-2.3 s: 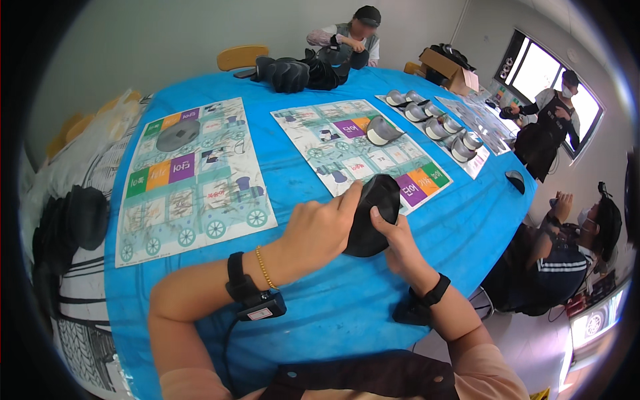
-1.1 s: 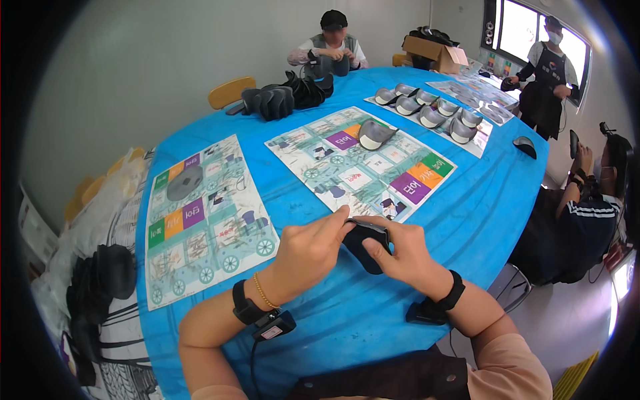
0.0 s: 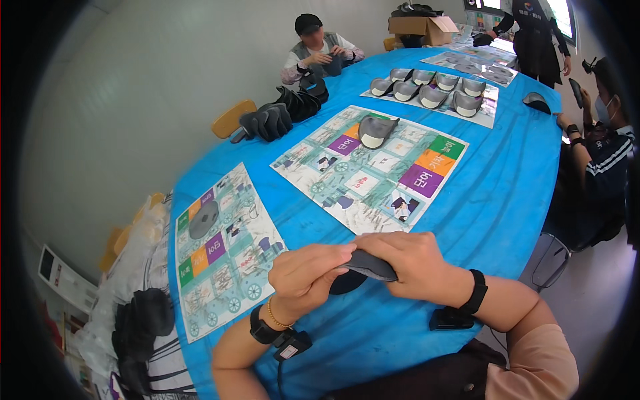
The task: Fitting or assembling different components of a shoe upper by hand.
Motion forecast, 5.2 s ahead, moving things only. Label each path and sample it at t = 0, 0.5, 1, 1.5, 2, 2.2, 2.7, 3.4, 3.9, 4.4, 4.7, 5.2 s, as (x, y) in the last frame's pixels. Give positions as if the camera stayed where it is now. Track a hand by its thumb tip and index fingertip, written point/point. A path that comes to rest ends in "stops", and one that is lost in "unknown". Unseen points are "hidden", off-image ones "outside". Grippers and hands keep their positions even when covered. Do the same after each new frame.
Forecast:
black shoe heel piece: (364, 268) (365, 265) (370, 262) (370, 254) (378, 242) (370, 247) (376, 255) (349, 256) (350, 239) (353, 236) (364, 230) (376, 241)
left hand: (349, 264)/(347, 249) (340, 267)/(340, 253) (341, 265)/(352, 249) (338, 260)/(342, 242) (341, 259)/(341, 234) (352, 261)/(341, 220) (340, 273)/(349, 262) (307, 231)/(310, 218) (319, 221)/(316, 230) (304, 205)/(317, 229) (325, 222)/(319, 253) (317, 244)/(308, 239)
right hand: (376, 264)/(362, 244) (391, 253)/(361, 233) (399, 242)/(369, 228) (392, 241)/(369, 224) (391, 233)/(375, 212) (390, 231)/(375, 212) (393, 235)/(369, 217) (386, 244)/(380, 232) (380, 237)/(378, 220) (382, 241)/(379, 213) (382, 239)/(379, 221) (400, 261)/(378, 255)

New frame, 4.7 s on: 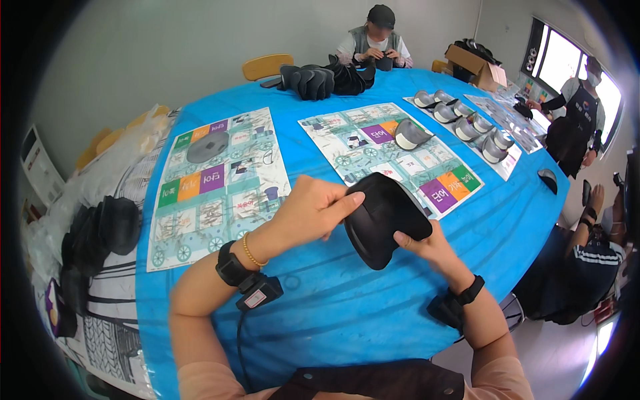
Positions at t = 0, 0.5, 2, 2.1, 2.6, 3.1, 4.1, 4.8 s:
black shoe heel piece: (384, 217) (403, 230) (425, 272) (425, 267) (427, 281) (421, 271) (376, 216) (398, 147)
left hand: (363, 195)/(337, 223) (372, 209)/(356, 203) (398, 279)/(372, 262) (400, 276)/(374, 258) (401, 286)/(384, 267) (402, 282)/(405, 228) (351, 185)/(348, 192) (389, 160)/(386, 141)
right hand: (393, 233)/(392, 216) (405, 258)/(382, 246) (410, 262)/(399, 285) (414, 261)/(402, 285) (410, 278)/(408, 294) (414, 269)/(388, 258) (389, 237)/(390, 228) (468, 111)/(435, 114)

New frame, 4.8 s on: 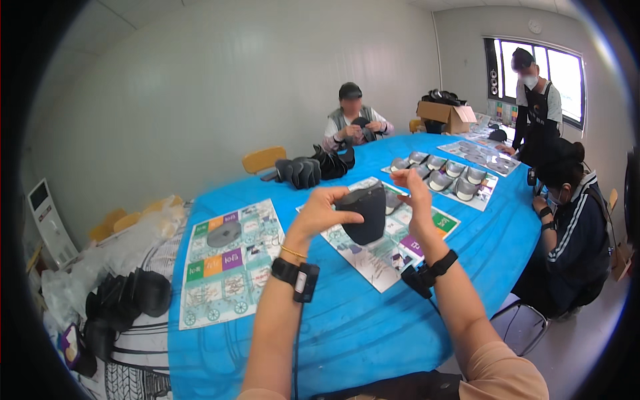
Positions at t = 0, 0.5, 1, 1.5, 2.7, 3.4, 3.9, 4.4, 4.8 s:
black shoe heel piece: (365, 212) (378, 222) (369, 238) (382, 244) (360, 239) (357, 234) (353, 234) (356, 245) (355, 248)
left hand: (360, 223)/(355, 209) (367, 193)/(366, 203) (358, 190)/(359, 213) (394, 198)/(390, 201) (352, 189)/(335, 211) (311, 171)/(344, 209) (310, 167)/(344, 208) (355, 183)/(344, 205) (369, 190)/(343, 209)
right hand: (412, 168)/(392, 178) (407, 171)/(391, 174) (390, 183)/(383, 169) (393, 172)/(390, 172) (373, 196)/(371, 199) (372, 204)/(375, 210) (370, 205)/(371, 208) (364, 214)/(365, 207) (357, 221)/(361, 208)

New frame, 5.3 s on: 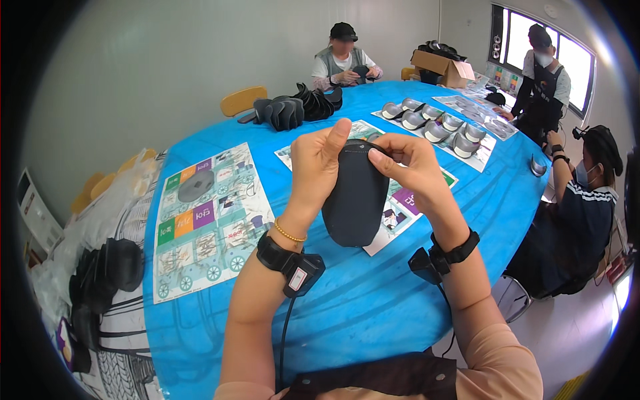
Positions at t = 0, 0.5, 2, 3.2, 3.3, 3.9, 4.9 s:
black shoe heel piece: (356, 194) (352, 192) (350, 203) (358, 189) (359, 191) (352, 190) (338, 178)
left hand: (346, 121)/(333, 157) (324, 125)/(311, 152) (297, 147)/(296, 162) (322, 114)/(334, 151) (334, 119)/(336, 153) (307, 110)/(308, 153) (308, 102)/(298, 143)
right hand: (369, 155)/(367, 155) (368, 145)/(366, 156) (373, 153)/(367, 167) (357, 155)/(355, 152) (354, 157)/(352, 154) (352, 164)/(352, 157) (342, 167)/(332, 161)

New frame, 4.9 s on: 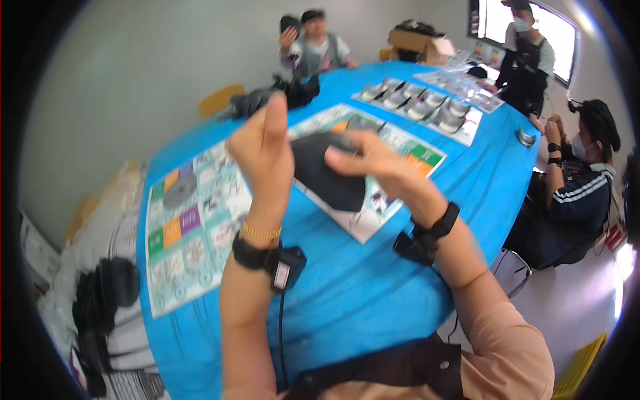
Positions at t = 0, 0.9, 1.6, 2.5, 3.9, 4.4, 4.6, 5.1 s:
black shoe heel piece: (326, 172) (340, 160) (342, 152) (356, 200) (313, 156) (444, 194) (462, 196) (372, 231)
left hand: (287, 95)/(281, 139) (328, 115)/(309, 130) (329, 108)/(302, 130) (332, 136)/(338, 154) (230, 142)/(261, 155) (429, 204)/(429, 162) (443, 220)/(445, 196) (345, 266)/(356, 251)
right hand: (329, 160)/(319, 154) (361, 136)/(349, 139) (367, 123)/(357, 131) (391, 109)/(365, 124) (351, 142)/(299, 166) (470, 188)/(423, 161) (485, 188)/(440, 172) (561, 132)/(555, 132)

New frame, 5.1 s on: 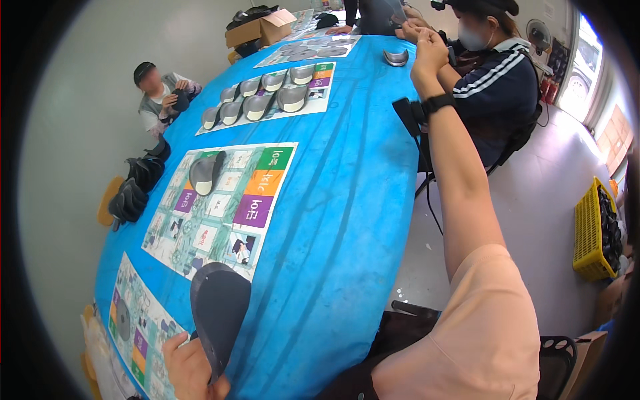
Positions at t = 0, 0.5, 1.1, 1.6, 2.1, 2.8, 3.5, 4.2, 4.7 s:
black shoe heel piece: (219, 312) (253, 128) (180, 117) (209, 253) (162, 365) (158, 382) (153, 357) (164, 354) (165, 348)
left hand: (219, 356)/(208, 348) (217, 181)/(205, 161) (166, 130)/(141, 110) (188, 279)/(178, 272) (163, 372)/(147, 360) unknown
right hand: (418, 23)/(412, 27) (271, 134)/(264, 69) (190, 77)/(197, 21) (220, 255)/(199, 214) (93, 314)/(93, 308) (94, 327)/(99, 322) (92, 271)/(103, 276) (103, 255)/(93, 254) (102, 270)/(96, 268)

